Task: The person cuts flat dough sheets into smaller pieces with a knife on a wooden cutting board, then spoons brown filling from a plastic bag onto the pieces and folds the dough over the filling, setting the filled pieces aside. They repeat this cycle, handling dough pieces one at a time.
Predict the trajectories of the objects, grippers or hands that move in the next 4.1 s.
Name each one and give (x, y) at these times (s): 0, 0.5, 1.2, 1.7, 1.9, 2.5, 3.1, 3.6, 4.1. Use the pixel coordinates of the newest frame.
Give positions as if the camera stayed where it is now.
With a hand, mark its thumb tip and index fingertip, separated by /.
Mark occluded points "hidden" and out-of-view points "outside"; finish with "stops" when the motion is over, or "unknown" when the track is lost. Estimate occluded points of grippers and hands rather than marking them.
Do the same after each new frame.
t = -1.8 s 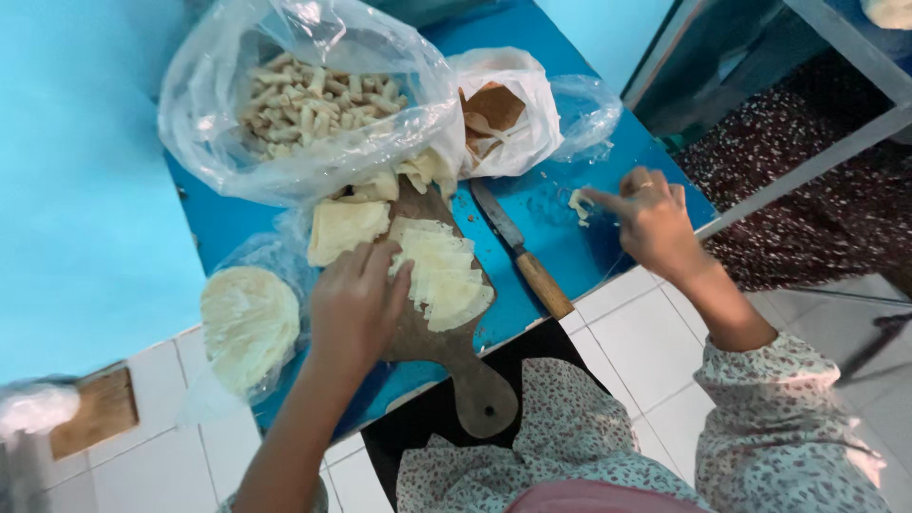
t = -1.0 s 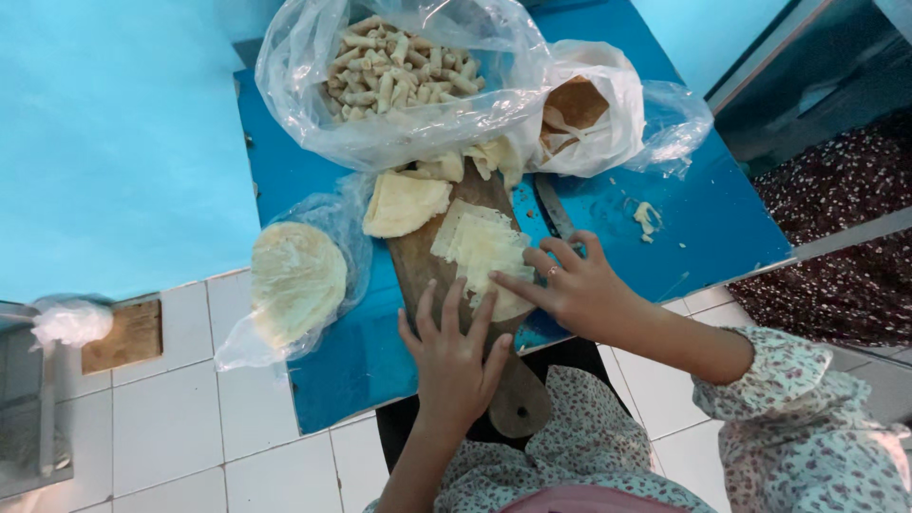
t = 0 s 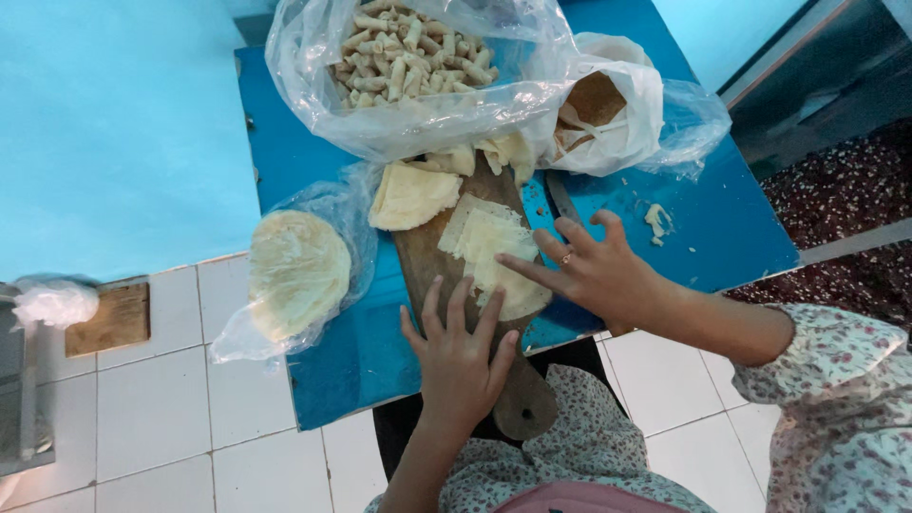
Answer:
right hand: (554, 271)/(501, 255) (555, 240)/(501, 225) (537, 253)/(485, 243) (552, 218)/(500, 199) (553, 239)/(482, 226) (546, 212)/(500, 215) (531, 217)/(485, 203) (540, 221)/(486, 220) (552, 205)/(497, 196)

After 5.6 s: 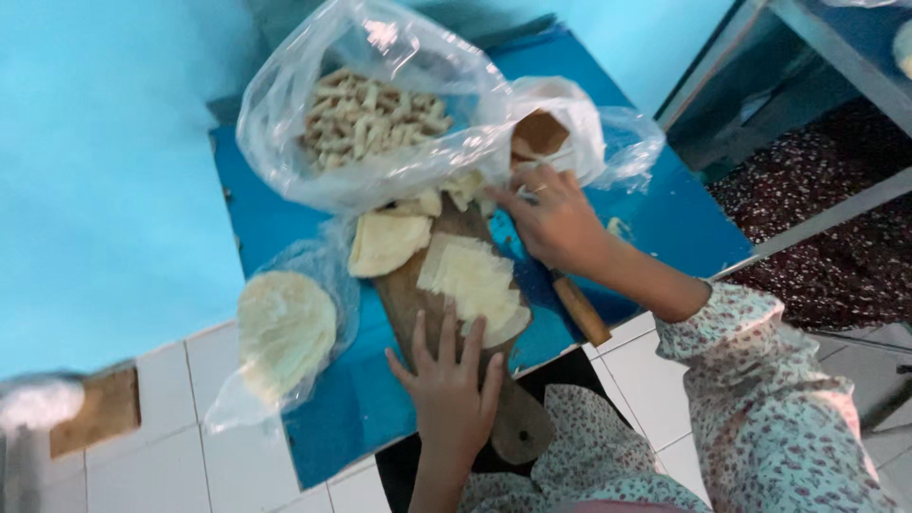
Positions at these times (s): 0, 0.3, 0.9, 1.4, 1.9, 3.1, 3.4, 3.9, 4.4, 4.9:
white plastic spoon: (531, 155) (531, 155) hidden hidden (551, 143) (546, 151) (526, 268) (515, 305) (520, 318) (524, 333)
left hand: (499, 355)/(480, 317) (477, 356)/(456, 317) (466, 364)/(445, 324) (477, 369)/(454, 327) (479, 371)/(456, 326) (461, 347)/(445, 347) (464, 343)/(453, 332) (459, 343)/(449, 326) (464, 344)/(453, 327) (468, 345)/(457, 328)
right hand: (521, 217)/(490, 188) (527, 178)/(533, 132) (546, 168)/(536, 139) (536, 162)/(518, 129) (549, 146)/(565, 131) (572, 130)/(611, 98) (562, 240)/(580, 202) (554, 302)/(582, 290) (571, 323)/(592, 331) (578, 336)/(615, 332)

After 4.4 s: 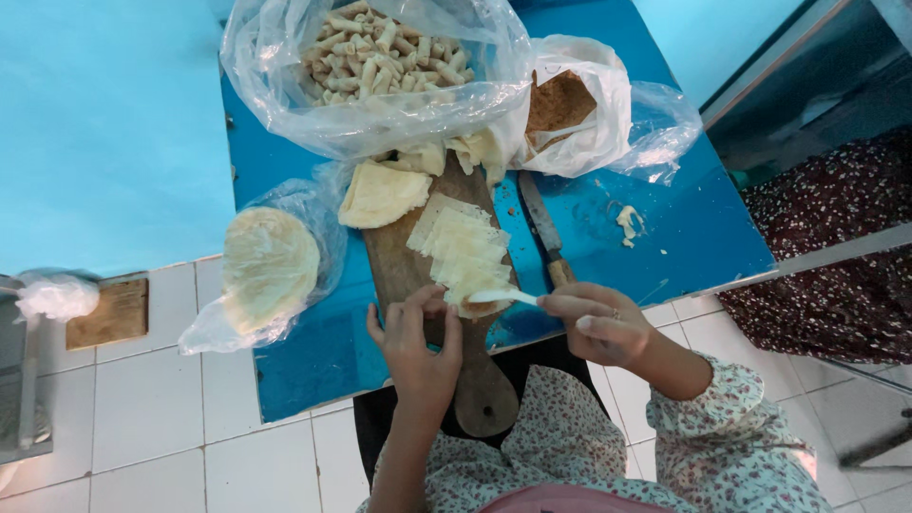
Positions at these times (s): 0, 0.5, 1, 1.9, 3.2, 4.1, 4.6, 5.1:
white plastic spoon: (510, 295) (512, 311) (584, 181) (563, 116) stops
left hand: (453, 311)/(444, 293) (456, 312)/(447, 294) (463, 315)/(450, 293) (481, 313)/(476, 287) (480, 318)/(480, 306) (470, 306)/(476, 292) (476, 307)/(472, 302) (466, 303)/(468, 294)
right hand: (564, 308)/(581, 320) (568, 323)/(605, 325) (623, 201)/(665, 198) (509, 300)/(541, 241) (514, 325)/(503, 296) (495, 302)/(490, 238) (497, 308)/(477, 264) (503, 286)/(469, 225)

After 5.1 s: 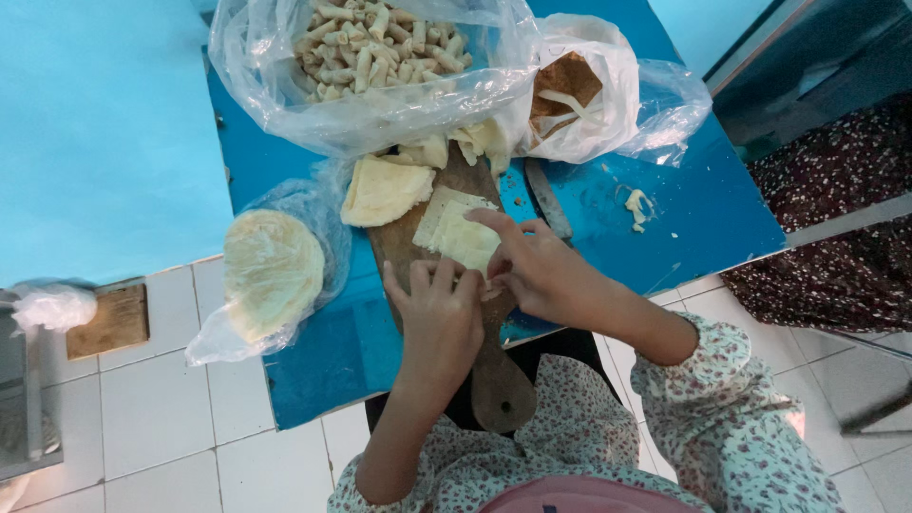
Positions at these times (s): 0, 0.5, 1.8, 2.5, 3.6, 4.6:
white plastic spoon: (564, 98) (564, 98) (564, 98) (564, 98) (580, 102) (512, 265)
thin pale dough wrapper piece: (484, 278) (477, 269) (465, 269) hidden hidden hidden
left hand: (473, 295)/(475, 286) (472, 289)/(471, 280) (476, 287)/(454, 257) (412, 90)/(397, 31) (470, 288)/(446, 279) (457, 287)/(446, 265)
right hand: (509, 276)/(473, 216) (500, 294)/(483, 264) (507, 245)/(525, 170) (577, 146)/(599, 99) (617, 81)/(642, 42) (550, 266)/(563, 247)

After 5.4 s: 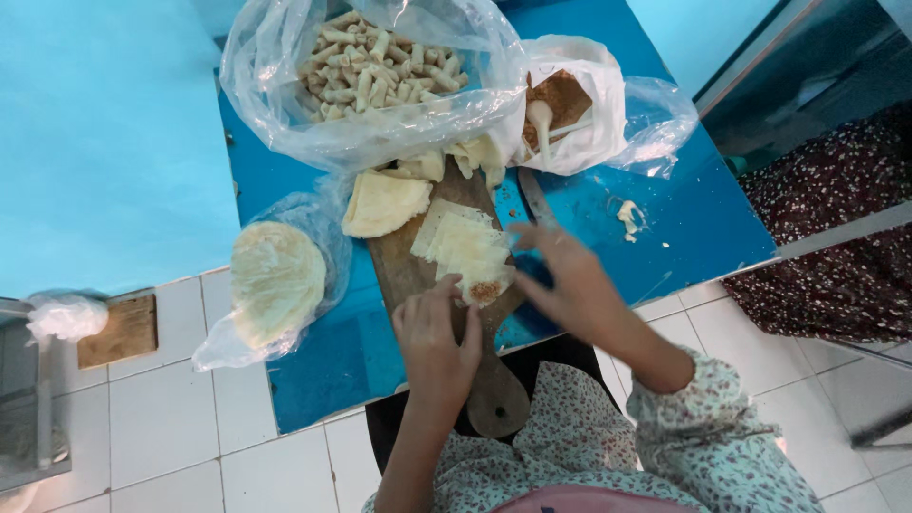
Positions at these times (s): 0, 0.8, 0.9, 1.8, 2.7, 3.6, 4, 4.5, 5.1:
left hand: (471, 307)/(459, 276) (481, 309)/(481, 292) (481, 308)/(480, 291) (477, 309)/(481, 289) (476, 309)/(478, 288) (487, 309)/(478, 291) (478, 300)/(477, 287) (483, 304)/(479, 288) (468, 291)/(471, 285)
right hand: (513, 275)/(511, 227) (504, 289)/(510, 270) (504, 295)/(507, 278) (506, 310)/(482, 255) (499, 311)/(478, 265) (495, 283)/(483, 233) (497, 299)/(478, 269) (499, 297)/(478, 256) (493, 283)/(451, 230)

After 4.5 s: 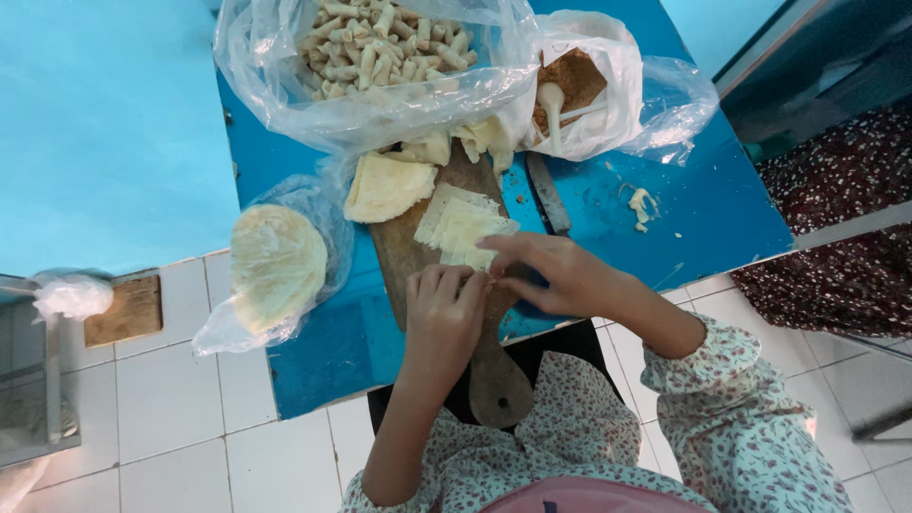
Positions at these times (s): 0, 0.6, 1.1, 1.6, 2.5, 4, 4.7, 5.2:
thin pale dough wrapper piece: (480, 265) (474, 262) (468, 264) (467, 262) (467, 255) (457, 237) (471, 245) hidden
left hand: (487, 291)/(483, 275) (472, 278)/(475, 273) (470, 289)/(471, 282) (472, 286)/(471, 273) (464, 274)/(467, 268) (448, 262)/(444, 236) (467, 255)/(466, 240) (422, 197)/(414, 185)
right hand: (504, 285)/(484, 243) (498, 271)/(456, 216) (493, 280)/(469, 256) (485, 281)/(462, 247) (491, 263)/(465, 237) (481, 239)/(480, 210) (482, 255)/(486, 188) (514, 225)/(543, 149)

